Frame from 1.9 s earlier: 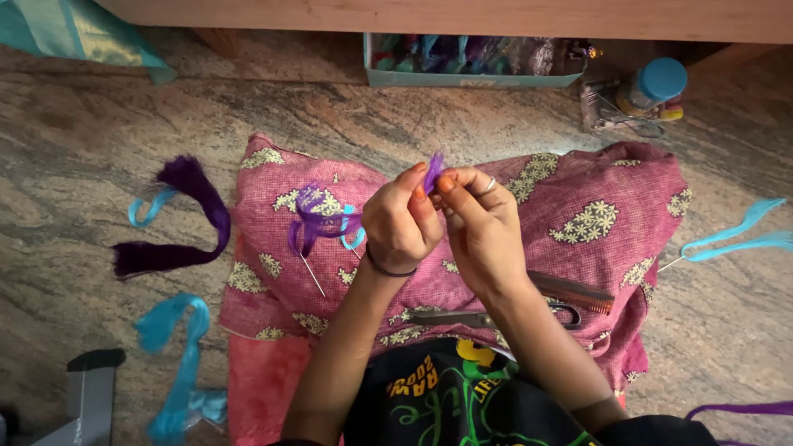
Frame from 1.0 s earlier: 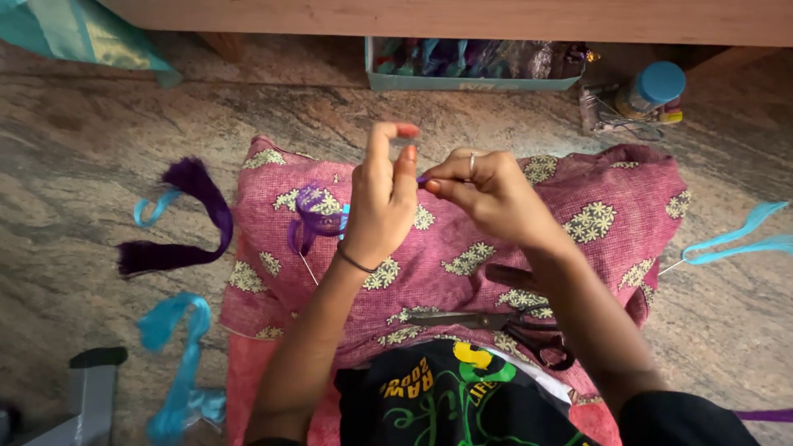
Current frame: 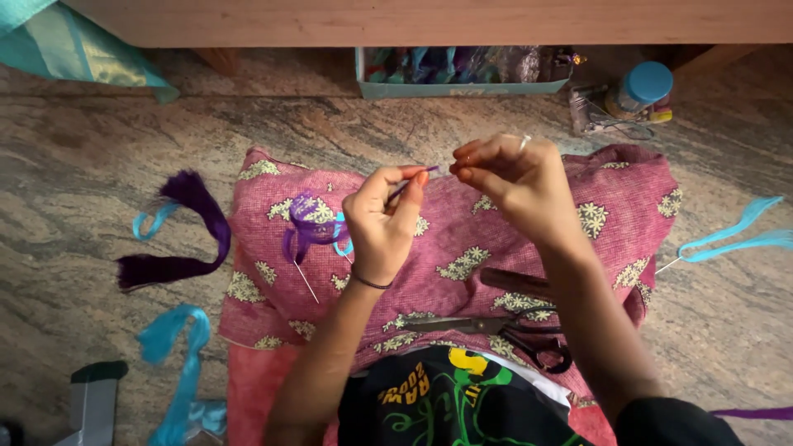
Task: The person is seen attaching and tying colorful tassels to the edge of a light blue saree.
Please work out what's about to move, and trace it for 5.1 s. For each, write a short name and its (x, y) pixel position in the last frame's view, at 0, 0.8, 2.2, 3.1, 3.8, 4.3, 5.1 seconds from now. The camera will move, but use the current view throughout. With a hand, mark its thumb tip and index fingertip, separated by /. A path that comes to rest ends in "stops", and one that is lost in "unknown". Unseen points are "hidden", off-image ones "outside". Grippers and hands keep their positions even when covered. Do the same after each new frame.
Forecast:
purple thread strand: (404, 186) (416, 180) (358, 232) (337, 234) (413, 202) (426, 204) (448, 182)
sewing needle: (447, 168) (469, 171) (447, 238) (434, 234) (435, 232) (447, 236) (446, 231)
left hand: (421, 179)/(422, 176) (443, 173)/(447, 169) (422, 197)/(431, 197) (423, 200)/(428, 193) (433, 193)/(435, 194) (445, 202)/(440, 187) (437, 185)/(438, 195)
right hand: (464, 175)/(464, 166) (482, 175)/(489, 181) (446, 201)/(440, 184) (440, 200)/(431, 202) (445, 200)/(445, 177) (452, 197)/(447, 195) (453, 193)/(444, 175)

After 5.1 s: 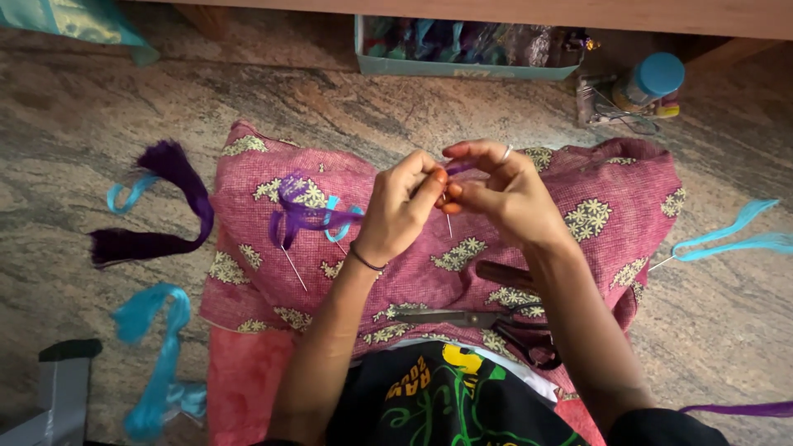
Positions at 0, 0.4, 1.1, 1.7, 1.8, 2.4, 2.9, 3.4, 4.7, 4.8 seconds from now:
purple thread strand: (454, 170) (450, 167) (431, 186) (453, 162) (454, 148) (431, 129) (419, 144) (381, 176) (371, 189) (362, 217)
sewing needle: (449, 221) (449, 218) (442, 225) (442, 197) (443, 192) (443, 168) (436, 169) (432, 163) (410, 184) (388, 215)
left hand: (442, 172)/(442, 183) (431, 153)/(436, 154) (466, 185)/(440, 179) (447, 166)/(437, 177) (444, 162)/(434, 177) (426, 125)/(400, 91) (398, 131)/(396, 108) (410, 154)/(409, 149) (299, 217)/(303, 221) (277, 254)/(281, 260)
right hand: (458, 182)/(450, 163) (455, 171)/(447, 168) (452, 184)/(435, 178) (468, 153)/(461, 151) (471, 150)/(458, 146) (457, 174)/(447, 183) (449, 182)/(453, 178) (442, 175)/(447, 171) (423, 198)/(420, 195) (398, 228)/(396, 224)

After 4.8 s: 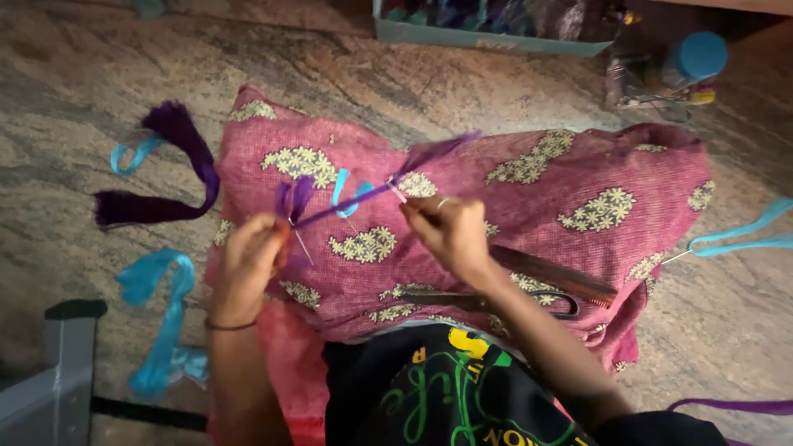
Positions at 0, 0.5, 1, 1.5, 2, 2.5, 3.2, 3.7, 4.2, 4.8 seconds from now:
purple thread strand: (372, 193) (364, 220) (362, 227) (377, 213) (370, 219) (418, 157) (547, 22) (547, 29) (513, 54) outside
sewing needle: (399, 193) (384, 221) (412, 199) (400, 204) (377, 237) (459, 129) outside outside outside hidden
brown comb: (553, 275) (553, 275) (553, 275) (553, 275) (553, 275) (553, 275) (553, 275) (553, 275) (553, 275) (507, 246)
left hand: (281, 228)/(285, 235) (374, 223)/(368, 206) (314, 275)/(319, 275) (362, 210)/(353, 202) (408, 150)/(407, 150) (439, 105)/(443, 115) (458, 51)/(445, 60) (602, 4)/outside outside outside
right hand: (409, 208)/(407, 203) (393, 235)/(394, 225) (417, 209)/(418, 204) (408, 216)/(410, 208) (393, 248)/(391, 240) (481, 141)/(477, 131) outside outside (529, 119)/(516, 127) (501, 245)/(504, 229)

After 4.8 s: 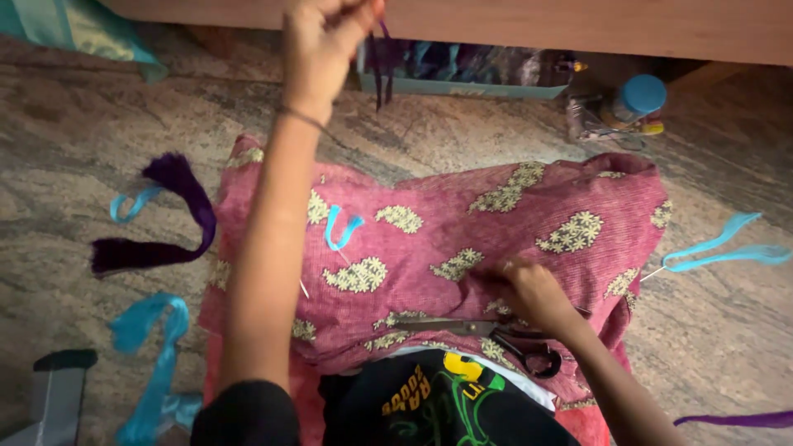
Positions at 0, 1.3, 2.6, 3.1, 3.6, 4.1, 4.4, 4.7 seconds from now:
purple thread strand: (382, 59) (300, 230) (393, 142) (465, 134) (476, 123) (504, 84) (518, 101) (553, 126)
sewing needle: hidden (250, 269) (389, 126) (523, 1) (525, 44) (542, 15) (585, 27) (552, 32)
brown comb: (498, 280) (367, 174) (426, 305) stops
left hand: (377, 1)/(379, 11) (249, 284)/(253, 278) (388, 142)/(397, 142) (471, 116)/(468, 107) (489, 88)/(482, 91) (495, 162)/(505, 161) (418, 151)/(429, 139) (420, 5)/outside
right hand: (494, 284)/(495, 269) (355, 178)/(352, 166) (405, 129)/(402, 115) (511, 24)/(508, 22) outside outside outside (665, 3)/outside

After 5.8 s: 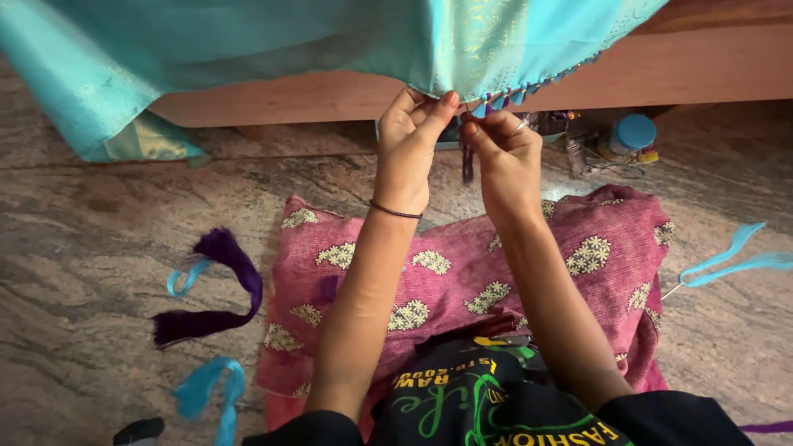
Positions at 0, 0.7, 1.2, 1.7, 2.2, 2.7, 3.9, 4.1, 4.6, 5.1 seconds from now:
purple thread strand: (467, 155) (448, 162) (452, 167) (468, 165) (458, 164) (459, 166) (464, 159) (464, 156) (469, 157) (458, 161)
sewing needle: (468, 109) (475, 94) (473, 102) (472, 109) (473, 98) (475, 110) hidden hidden hidden (477, 108)
light blue saree: (335, 37) (338, 47) (336, 43) (341, 45) (345, 48) (347, 46) (350, 44) stops
left hand: (452, 97)/(448, 84) (433, 94)/(456, 98) (462, 102)/(464, 120) (462, 103)/(467, 115) (463, 104)/(468, 115) (466, 102)/(471, 114) (469, 99)/(471, 106) (468, 98)/(472, 106) (468, 97)/(472, 108) (453, 91)/(471, 95)

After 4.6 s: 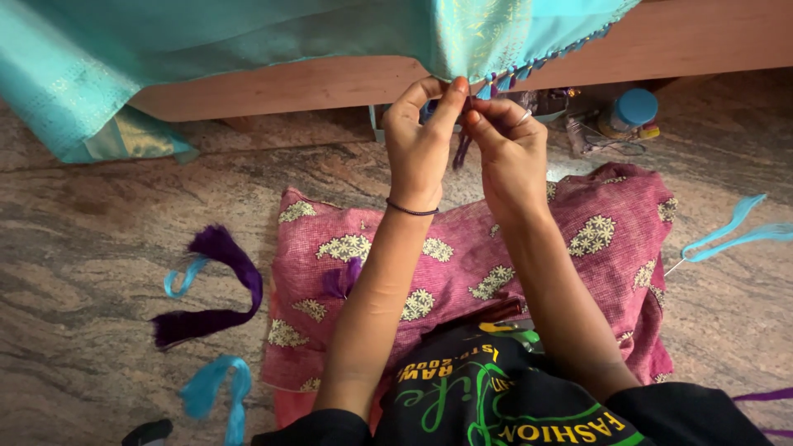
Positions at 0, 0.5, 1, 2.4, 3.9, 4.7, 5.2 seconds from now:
purple thread strand: (462, 145) (451, 149) (453, 157) (481, 103) (482, 133) (476, 140) (477, 141)
sewing needle: hidden (468, 94) hidden hidden (491, 86) stops
light blue saree: (330, 28) (332, 25) (333, 25) (344, 26) (354, 13) (356, 21) (358, 20)
left hand: (460, 82)/(463, 94) (444, 76)/(462, 80) (460, 87)/(466, 98) (476, 75)/(478, 84) (480, 77)/(479, 89) stops
right hand: (474, 114)/(471, 105) (469, 115)/(469, 106) (474, 126)/(474, 114) (495, 68)/(493, 50) (497, 103)/(495, 96) (496, 104)/(494, 108) (495, 106)/(494, 110)

